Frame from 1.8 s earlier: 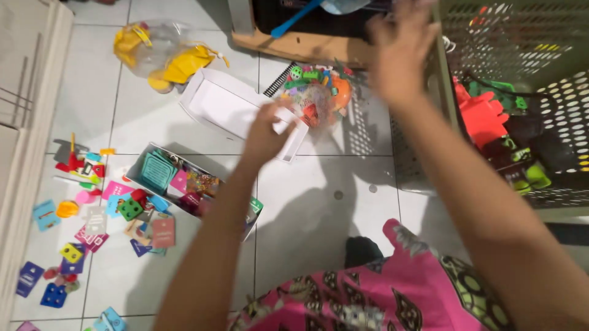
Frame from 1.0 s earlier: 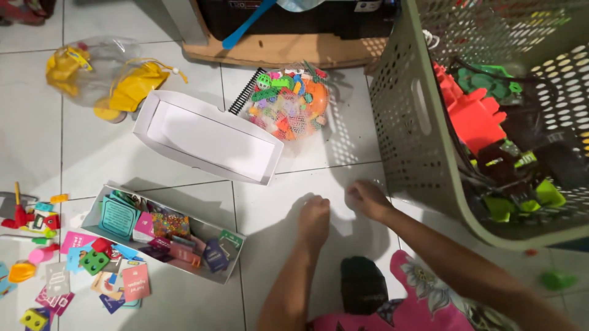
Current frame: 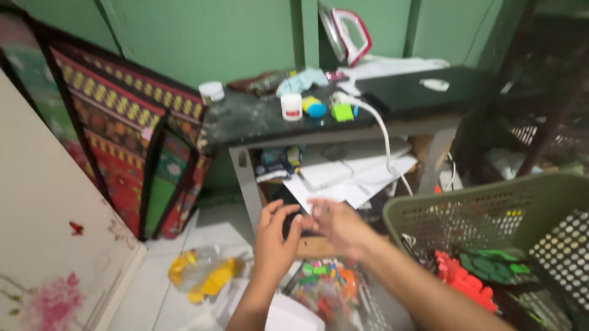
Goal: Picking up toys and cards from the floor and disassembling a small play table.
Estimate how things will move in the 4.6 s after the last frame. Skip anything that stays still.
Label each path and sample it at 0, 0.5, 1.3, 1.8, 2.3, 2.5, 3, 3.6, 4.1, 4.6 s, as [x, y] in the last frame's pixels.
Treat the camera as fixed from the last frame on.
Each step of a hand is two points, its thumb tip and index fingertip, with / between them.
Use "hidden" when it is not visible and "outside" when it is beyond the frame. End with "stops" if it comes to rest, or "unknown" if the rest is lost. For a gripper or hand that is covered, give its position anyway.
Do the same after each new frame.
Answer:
green block with holes: outside outside outside outside outside outside outside outside outside [212, 322]
red toy with yellow stick: outside outside outside outside outside outside outside outside outside [190, 330]
left hand: [298, 221]/[294, 209] [273, 192]/[263, 169] outside outside outside outside outside outside outside outside
right hand: [315, 213]/[308, 203] [327, 114]/[319, 108] outside outside outside outside outside outside outside outside/[200, 323]

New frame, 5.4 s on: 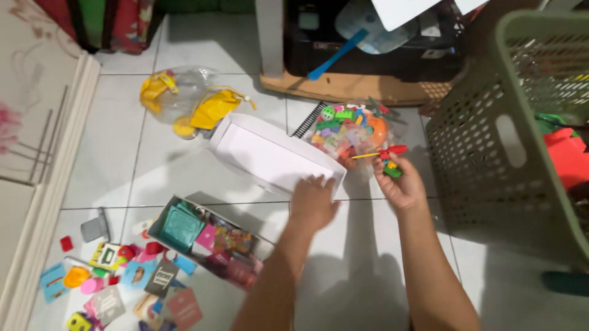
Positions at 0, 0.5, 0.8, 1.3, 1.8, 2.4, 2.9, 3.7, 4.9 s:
white box lid: [276, 156] [252, 159] [259, 162] stops
mesh bag of toys: [352, 133] [352, 133] [354, 133] [352, 110] [125, 119] [110, 173] [116, 173] stops
black toy track: [309, 120] [309, 120] [309, 120] [309, 120] [309, 120] [309, 122] [346, 103] hidden hidden
green block with holes: [393, 171] [402, 161] [395, 154] hidden hidden hidden hidden hidden hidden
red toy with yellow stick: [387, 152] [395, 139] [379, 146] hidden hidden hidden hidden hidden hidden
left hand: [335, 202]/[327, 178] [341, 173]/[328, 155] [341, 129]/[338, 123] [295, 55]/[301, 57] outside/[7, 113] [165, 186]/[105, 175] [270, 173]/[236, 135] outside/[29, 321] [145, 302]/[110, 295]
right hand: [393, 153]/[385, 149] [403, 145]/[401, 136] [374, 153]/[378, 142] [357, 96]/[365, 63] [138, 134]/[116, 56] [318, 141]/[296, 125] [361, 112]/[354, 103] [225, 243]/[209, 239] [174, 221]/[170, 214]

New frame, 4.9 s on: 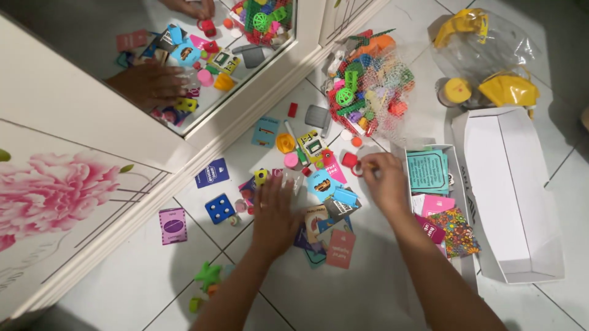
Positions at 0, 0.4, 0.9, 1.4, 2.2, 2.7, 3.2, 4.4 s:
red toy cup: [349, 159] [346, 169] [323, 153] [460, 72] hidden hidden hidden hidden
white stick with green tip: [295, 143] [295, 143] [295, 143] [295, 143] [295, 143] [295, 143] [283, 130] [394, 103]
light blue toy piece: [345, 197] [345, 197] [345, 197] [345, 197] [343, 198] hidden hidden [390, 113]
left hand: [303, 211]/[288, 181] [312, 218]/[295, 187] [312, 216]/[296, 184] [345, 170]/[338, 140] [302, 192]/[280, 162] [305, 198]/[278, 167] stops
right hand: [367, 166]/[368, 158] [341, 161]/[349, 157] [318, 160]/[323, 142] [464, 80]/[460, 76] [337, 208]/[336, 184] [309, 175]/[306, 166] [294, 148]/[295, 142] [335, 142]/[327, 131]

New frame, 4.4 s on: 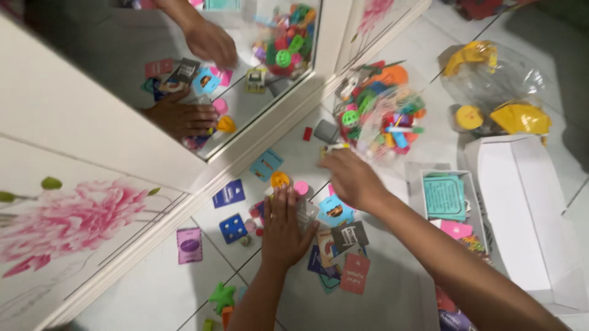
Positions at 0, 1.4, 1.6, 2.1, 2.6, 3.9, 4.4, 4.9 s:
gray plastic toy piece: [327, 131] [312, 178] [307, 174] hidden hidden [369, 128] stops
round pink cap: [300, 188] [289, 206] [292, 204] [296, 209] [300, 214] [298, 216] [401, 162] [372, 108]
small red brick: [307, 133] [307, 133] [307, 133] [307, 133] hidden [328, 190] hidden hidden
left hand: [315, 221]/[290, 189] [308, 219]/[299, 199] [300, 222]/[296, 204] [301, 223]/[293, 205] [302, 220]/[294, 201] [304, 222]/[294, 203] [401, 175]/[403, 153] [348, 135]/[343, 106]
right hand: [345, 167]/[337, 156] [312, 194]/[316, 168] [305, 183]/[309, 169] [291, 191]/[274, 171] [312, 163]/[303, 149] [329, 194]/[326, 185] [434, 153]/[433, 139] [421, 186]/[414, 164]

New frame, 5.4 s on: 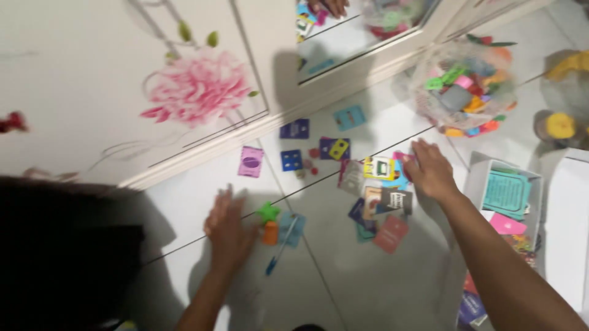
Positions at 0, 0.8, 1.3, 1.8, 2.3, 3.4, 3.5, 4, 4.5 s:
mesh bag of toys: [463, 89] [463, 89] [463, 89] [463, 89] [463, 89] [463, 89] [463, 89] [467, 90] [478, 94]
yellow block with holes: [339, 148] [338, 166] [339, 180] [339, 194] [339, 210] [429, 185] [471, 137] hidden hidden
green star toy: [268, 213] [268, 213] [268, 213] [268, 213] [268, 213] [315, 175] [329, 162] [481, 97] [516, 87]
orange block: [271, 233] [271, 233] [271, 233] [290, 220] [333, 190] [422, 168] [461, 122] hidden hidden
small lime toy piece: [247, 232] [247, 232] [247, 232] [245, 225] [242, 218] hidden hidden hidden hidden
left hand: [260, 219]/[244, 192] [305, 171]/[307, 165] [213, 199]/[225, 205] [270, 235]/[253, 217] [243, 206]/[250, 214] [314, 182]/[307, 171] [327, 170]/[324, 164] [476, 100]/[466, 101] [472, 79]/[467, 68]
right hand: [400, 162]/[410, 142] [343, 173]/[340, 159] [285, 230]/[285, 225] [306, 217]/[291, 203] [326, 195]/[323, 181] [430, 158]/[416, 152] [497, 110]/[462, 107] [519, 91]/[513, 86] [553, 112]/[575, 85]

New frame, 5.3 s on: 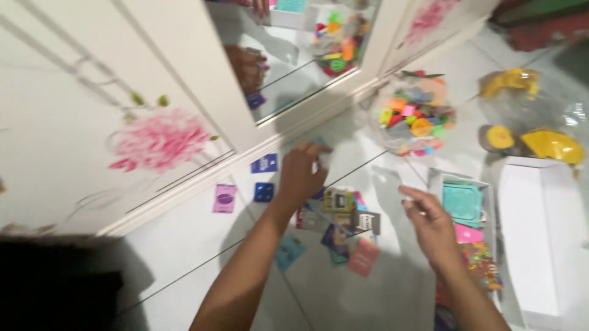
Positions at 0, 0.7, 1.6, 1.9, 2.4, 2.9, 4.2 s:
blue and white pen: [336, 225] [364, 200] hidden hidden hidden hidden hidden
lilac card: [224, 198] [224, 198] [224, 198] [224, 198] [224, 198] [224, 198] [296, 201]
pile of assorted cards: [346, 228] [346, 228] [346, 228] [346, 228] [346, 228] [351, 219] [326, 208]
left hand: [323, 164]/[329, 150] [297, 210]/[299, 197] [573, 199]/outside outside [384, 231]/[387, 179] [257, 224]/[225, 206] [320, 238]/[296, 206]
right hand: [407, 201]/[403, 186] [385, 224]/[388, 221] unknown

